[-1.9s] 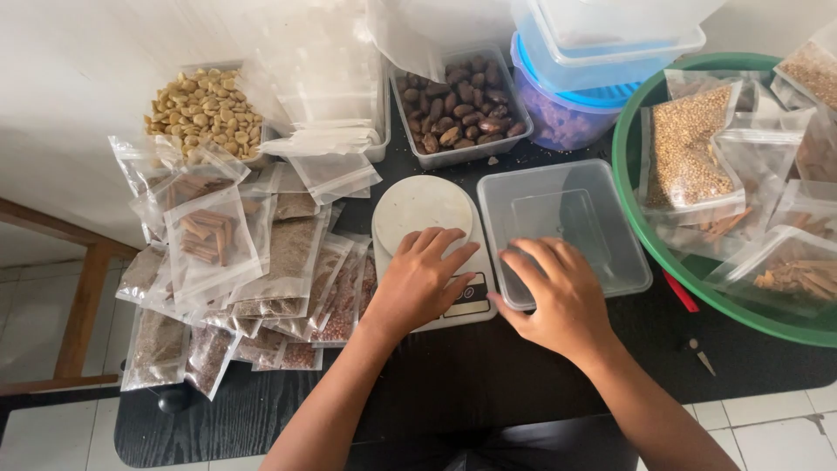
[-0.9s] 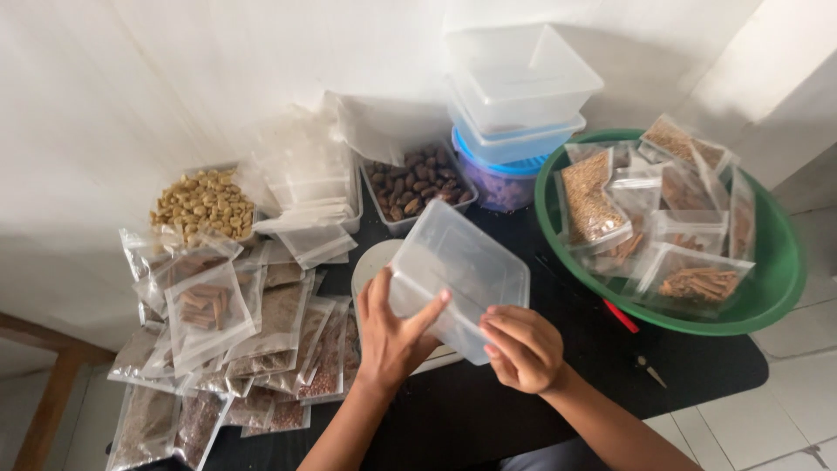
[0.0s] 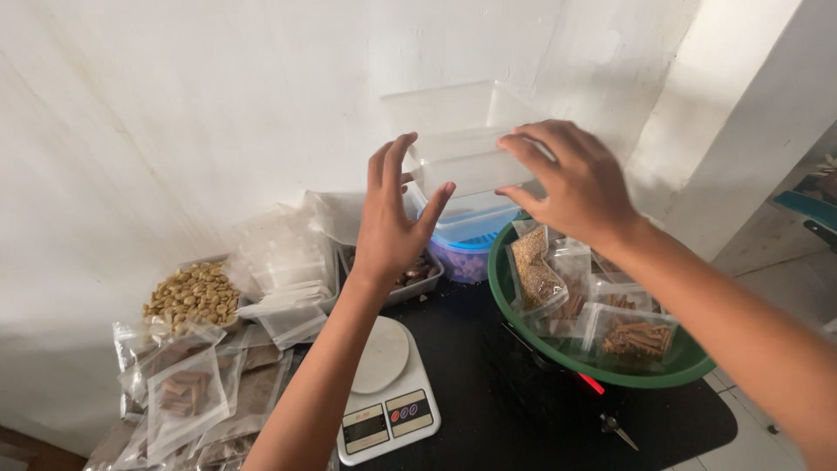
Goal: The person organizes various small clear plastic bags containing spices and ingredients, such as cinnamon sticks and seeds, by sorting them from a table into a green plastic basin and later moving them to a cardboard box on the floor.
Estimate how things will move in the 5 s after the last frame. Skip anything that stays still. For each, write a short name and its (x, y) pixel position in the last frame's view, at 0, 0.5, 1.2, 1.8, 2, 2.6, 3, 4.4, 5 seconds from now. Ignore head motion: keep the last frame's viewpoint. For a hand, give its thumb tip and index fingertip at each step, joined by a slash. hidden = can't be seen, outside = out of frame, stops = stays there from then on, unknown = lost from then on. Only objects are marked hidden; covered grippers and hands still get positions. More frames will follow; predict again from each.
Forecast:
clear empty plastic container: (464, 141) (465, 150) (479, 178) stops
zip bag of brown seeds: (249, 399) (249, 399) (249, 399) (249, 399) (257, 395) (312, 426) (509, 366) (599, 308) (602, 297)
left hand: (457, 183)/(414, 130) (455, 178)/(429, 140) (317, 323)/(302, 285) (252, 457)/(241, 427) (259, 453)/(245, 427) outside/(294, 433) (499, 417)/(460, 346) (565, 348)/(563, 300) (439, 361)/(425, 334)
right hand: (508, 185)/(499, 142) (505, 164)/(498, 147) (380, 253)/(371, 227) (281, 429)/(248, 393) (281, 420)/(253, 400) (378, 431)/(343, 432) (529, 418)/(549, 391) (605, 353)/(619, 312) (483, 367)/(478, 367)

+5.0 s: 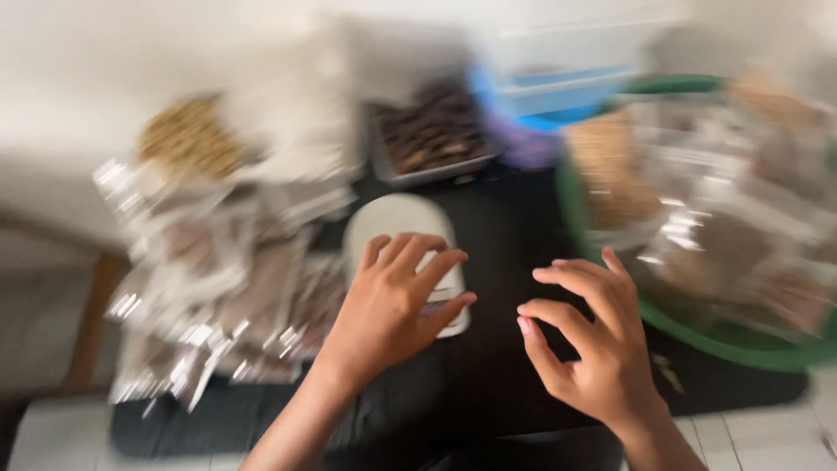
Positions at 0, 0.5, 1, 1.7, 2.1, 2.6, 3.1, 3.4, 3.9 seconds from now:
pair of zip bags of brown seeds: hidden (246, 304) (262, 310) (283, 310) (292, 314) (305, 337) (375, 396) (512, 416) outside
left hand: (474, 294)/(462, 258) (172, 347)/(164, 349) (250, 348)/(228, 340) (278, 346)/(258, 337) (281, 351)/(272, 349) (287, 370)/(280, 374) (358, 424)/(347, 388) (498, 441)/(477, 409) outside
right hand: (531, 316)/(525, 315) (268, 335)/(306, 322) (297, 331)/(307, 345) (288, 325)/(315, 330) (293, 323)/(314, 347) (303, 362)/(308, 339) (362, 440)/(377, 370) (512, 442)/(508, 378) outside

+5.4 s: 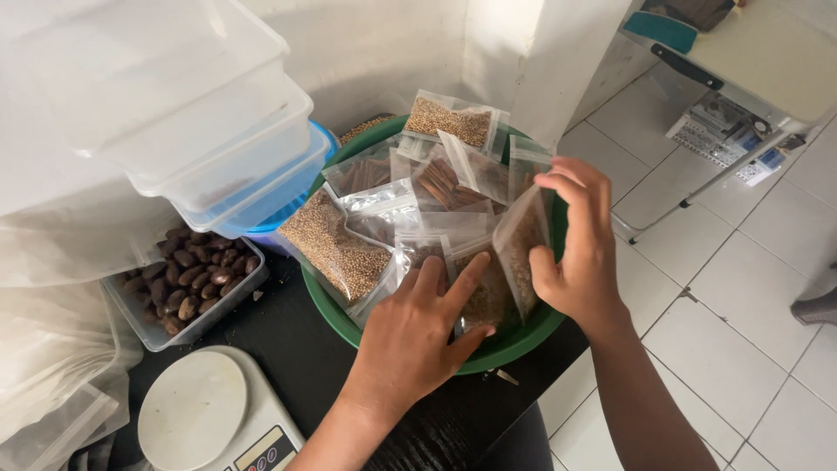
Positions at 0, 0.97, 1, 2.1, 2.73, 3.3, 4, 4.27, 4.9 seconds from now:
pair of zip bags of brown seeds: (502, 268) hidden hidden hidden hidden hidden hidden (404, 330) (404, 330)
flat zip bag of cinnamon sticks: outside outside outside outside outside outside outside outside (368, 247)
bunch of cinnamon stick bags: outside outside outside outside outside outside outside outside (300, 258)
left hand: (491, 331)/(485, 256) outside outside outside outside outside outside outside (348, 271)/(310, 165)
right hand: (554, 244)/(540, 184) outside outside outside outside outside outside outside (419, 264)/(433, 178)

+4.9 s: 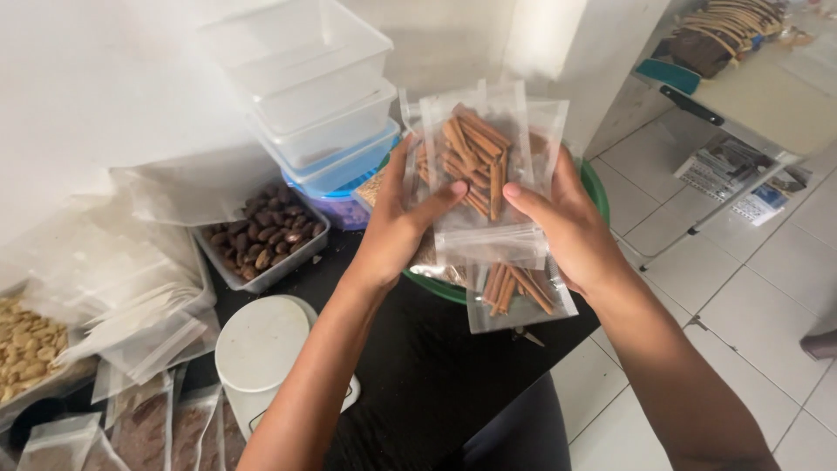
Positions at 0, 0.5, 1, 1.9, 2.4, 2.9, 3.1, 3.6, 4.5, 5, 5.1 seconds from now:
flat zip bag of cinnamon sticks: (479, 167) (381, 205) (313, 202) (352, 212) (372, 216) (407, 230) (404, 226) (380, 215) (410, 226) (430, 232) (430, 231)
small zip bag of cinnamon sticks: (517, 285) (492, 275) (523, 176) (491, 241) (476, 235) stops
zip bag of cinnamon pieces: (539, 144) (401, 147) (350, 150) (397, 168) (432, 181) (483, 210) (515, 200) (563, 220) (532, 252) stops
bunch of cinnamon stick bags: (451, 154) (376, 189) (312, 190) (354, 202) (370, 211) (394, 229) (392, 227) (375, 216) (400, 220) (402, 227) (400, 231)
left hand: (462, 185)/(421, 126) (386, 222)/(352, 199) (326, 217)/(279, 208) (375, 228)/(297, 207) (401, 238)/(338, 194) (420, 257)/(379, 195) (419, 252)/(375, 196) (394, 232)/(352, 197) (416, 248)/(378, 213) (446, 267)/(394, 220) (449, 270)/(396, 221)
right hand: (508, 189)/(514, 136) (544, 215)/(485, 178) (549, 212)/(565, 180) (487, 268)/(515, 252) (511, 252)/(529, 231) (502, 235)/(491, 238) (528, 222)/(517, 216) (573, 252)/(594, 226) (533, 241)/(530, 208) (473, 275)/(496, 234) (473, 268)/(497, 251)

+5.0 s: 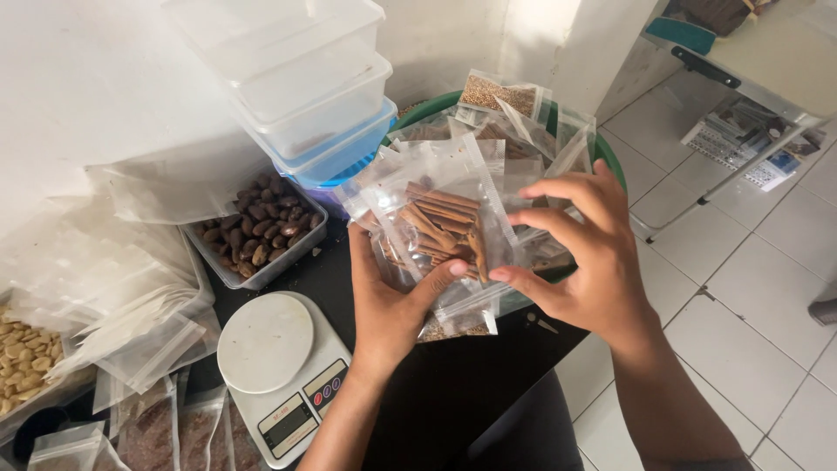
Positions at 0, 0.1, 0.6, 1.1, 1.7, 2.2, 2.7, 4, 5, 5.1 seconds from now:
flat zip bag of cinnamon sticks: (445, 229) (446, 228) (592, 103) (502, 78) (458, 123) (442, 125) hidden hidden hidden hidden
bunch of cinnamon stick bags: (412, 225) (411, 229) (383, 215) (358, 201) (358, 196) (362, 198) (413, 164) (493, 131) hidden hidden
left hand: (460, 262)/(400, 212) (464, 266)/(402, 213) (378, 242)/(357, 212) (357, 229)/(327, 199) (357, 222)/(332, 196) (362, 221)/(337, 195) (425, 186)/(397, 143) (505, 129)/(465, 99) (294, 344)/(246, 255) outside/(85, 402)
right hand: (490, 270)/(514, 223) (488, 261)/(515, 242) (664, 83)/(664, 70) (505, 26)/(511, 14) (458, 93)/(470, 87) (461, 108)/(456, 89) (430, 143)/(394, 69) (513, 96)/(523, 87) (356, 321)/(324, 254) (248, 468)/(208, 414)

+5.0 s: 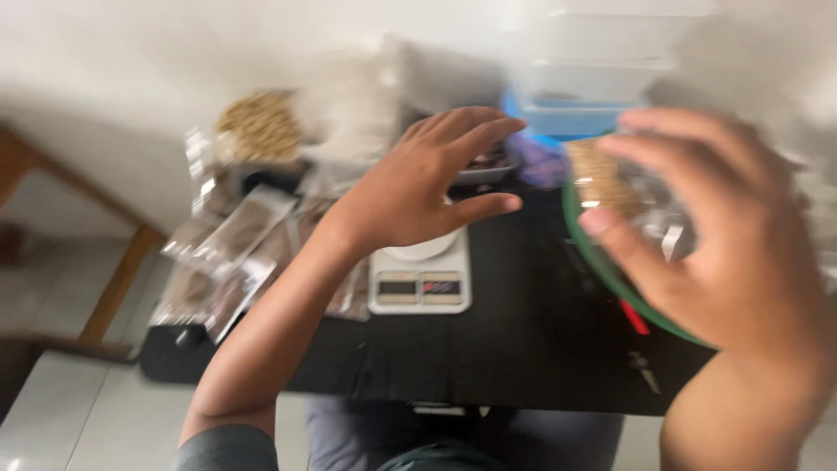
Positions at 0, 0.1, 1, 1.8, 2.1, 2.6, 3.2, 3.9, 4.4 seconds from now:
zip bag of dark brown seeds: (209, 177) (209, 177) (209, 177) (210, 174) (215, 183) (258, 218) (283, 233) (288, 225) (288, 225)
zip bag of pale brown seeds: hidden hidden (172, 225) (172, 225) (172, 225) (172, 225) (172, 225) (200, 239) (203, 244)
left hand: (515, 204)/(524, 125) (368, 219)/(363, 158) (229, 243)/(188, 238) (224, 186)/(195, 184) (221, 194)/(192, 188) (237, 201)/(240, 210) (283, 212)/(259, 213) (238, 241)/(205, 241) (263, 237)/(217, 242)
right hand: (593, 206)/(610, 143) (437, 259)/(433, 210) (308, 301)/(308, 270) (318, 290)/(315, 278) (320, 289)/(317, 279) (328, 283)/(330, 273) (331, 311)/(331, 277) (321, 308)/(329, 276) (321, 308)/(328, 276)

